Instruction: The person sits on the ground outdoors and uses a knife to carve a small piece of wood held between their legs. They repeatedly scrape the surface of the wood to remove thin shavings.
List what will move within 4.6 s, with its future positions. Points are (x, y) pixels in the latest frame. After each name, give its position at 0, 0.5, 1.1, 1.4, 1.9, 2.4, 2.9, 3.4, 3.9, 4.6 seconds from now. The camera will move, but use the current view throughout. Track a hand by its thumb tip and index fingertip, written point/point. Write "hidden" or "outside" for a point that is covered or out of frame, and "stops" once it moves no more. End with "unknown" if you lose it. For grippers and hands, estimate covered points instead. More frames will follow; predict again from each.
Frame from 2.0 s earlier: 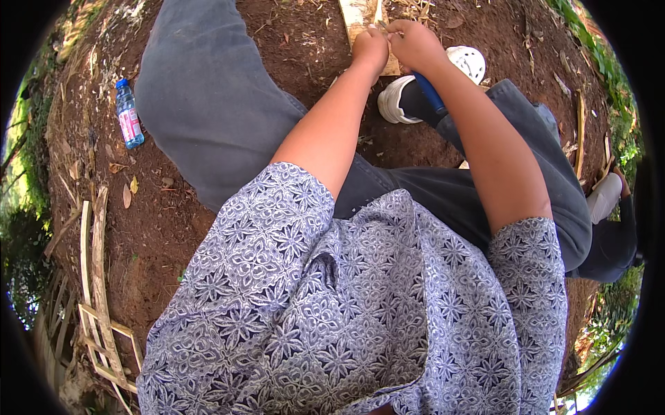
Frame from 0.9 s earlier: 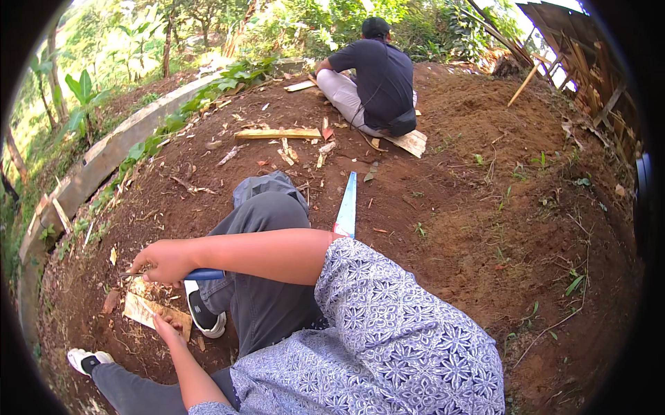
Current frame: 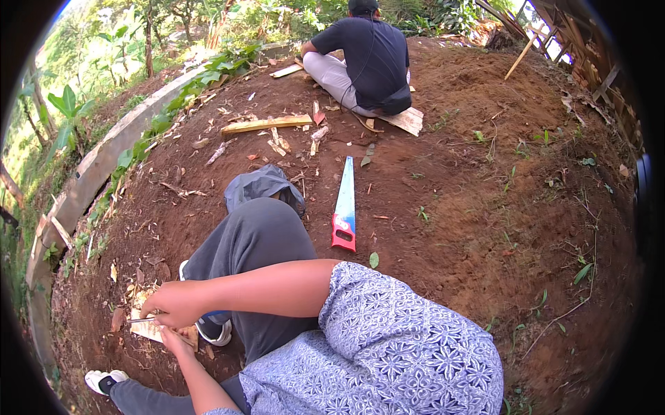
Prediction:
blue-handled knife: (152, 320) (151, 329) (154, 333) (153, 335) (163, 335) (179, 345) (187, 353) stops
left hand: (162, 324)/(167, 322) (161, 320)/(168, 316) (166, 316)/(171, 315) (168, 314)/(171, 315) (172, 317)/(174, 321) (170, 320)/(176, 316) (170, 322)/(172, 324) (173, 319)/(177, 322) stops
right hand: (161, 322)/(147, 317) (165, 330)/(151, 327) (170, 333)/(158, 331) (171, 334)/(159, 333) (177, 337)/(162, 333) (191, 345)/(171, 342) (200, 351)/(183, 351) stops

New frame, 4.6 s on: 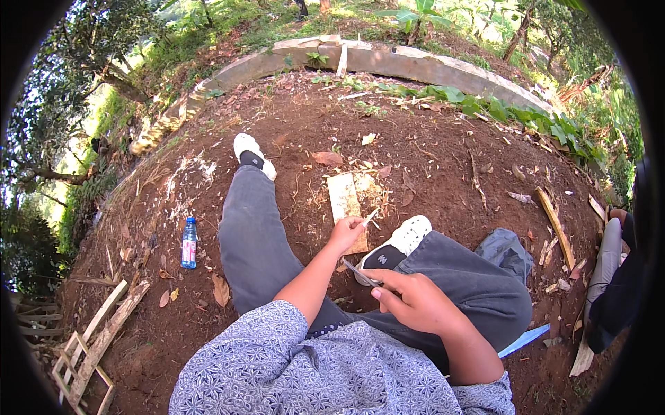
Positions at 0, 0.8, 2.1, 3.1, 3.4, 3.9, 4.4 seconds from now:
blue-handled knife: (368, 278) (368, 277) (406, 288) (384, 253) (388, 248) (378, 253) (371, 245)
small thin wooden stick: (368, 218) (357, 217) (360, 211) stops

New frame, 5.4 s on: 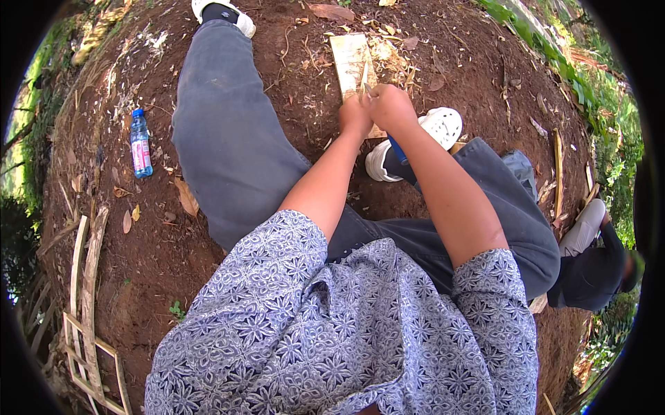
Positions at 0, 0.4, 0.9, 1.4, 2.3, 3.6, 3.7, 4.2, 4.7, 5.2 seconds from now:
blue-handled knife: (394, 143) (387, 142) (390, 144) (399, 145) (410, 137) (412, 123) (418, 131) (404, 136) (397, 136) (408, 140)
right hand: (368, 99)/(373, 101) (368, 95)/(373, 97) (375, 100)/(375, 94) (381, 106)/(378, 99) (378, 100)/(377, 98) (385, 95)/(383, 85) (384, 98)/(382, 92) (371, 96)/(376, 102) (369, 94)/(374, 89) (376, 101)/(377, 99)

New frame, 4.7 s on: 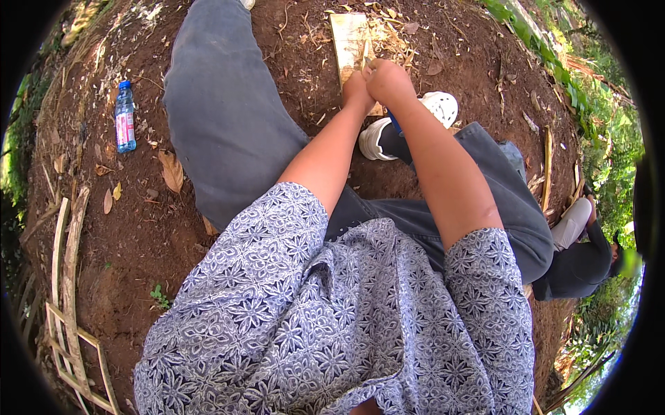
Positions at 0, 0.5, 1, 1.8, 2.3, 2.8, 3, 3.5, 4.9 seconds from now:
blue-handled knife: (393, 117) (405, 121) (396, 105) (397, 113) (416, 118) (397, 102) (410, 104) (406, 117) (401, 105)
right hand: (367, 73)/(373, 69) (376, 80)/(375, 79) (369, 69)/(373, 61) (366, 67)/(373, 64) (384, 82)/(380, 77) (376, 67)/(372, 62) (380, 70)/(376, 67) (369, 76)/(373, 79) (368, 68)/(376, 66)

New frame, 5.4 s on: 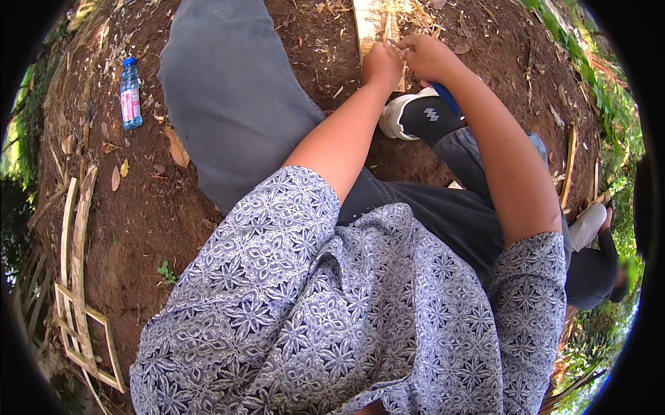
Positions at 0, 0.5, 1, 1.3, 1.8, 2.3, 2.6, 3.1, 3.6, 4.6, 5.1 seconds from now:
blue-handled knife: (441, 91) (424, 81) (441, 91) (433, 93) (424, 90) (437, 95) (431, 93) (423, 96) (437, 95) (438, 96) (430, 96)
left hand: (388, 41)/(388, 53) (391, 45)/(389, 57) (390, 43)/(387, 56) (396, 45)/(388, 56) (402, 47)/(390, 57) (395, 46)/(388, 53) (398, 46)/(389, 53) (403, 49)/(389, 54) (395, 44)/(391, 56) stops
right hand: (403, 52)/(400, 48) (399, 27)/(398, 23) (403, 47)/(399, 44) (395, 46)/(399, 51) (399, 42)/(401, 37) (401, 51)/(400, 48) (398, 47)/(400, 49) (399, 44)/(400, 37) (403, 49)/(400, 45) (407, 50)/(405, 45) (399, 48)/(398, 46)

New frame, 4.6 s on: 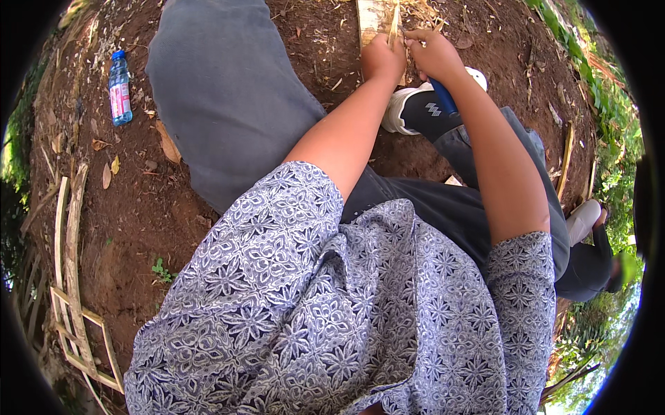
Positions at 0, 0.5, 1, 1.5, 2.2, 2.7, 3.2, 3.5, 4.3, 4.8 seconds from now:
blue-handled knife: (439, 90) (432, 90) (423, 84) (439, 92) (435, 90) (426, 90) (438, 95) (432, 93) (438, 98) (425, 92)
right hand: (410, 42)/(407, 37) (402, 41)/(400, 37) (400, 33)/(399, 26) (407, 44)/(404, 38) (408, 43)/(404, 36) (402, 38)/(400, 34) (408, 45)/(405, 38) (404, 44)/(402, 38) (408, 48)/(403, 43) (398, 38)/(398, 35)

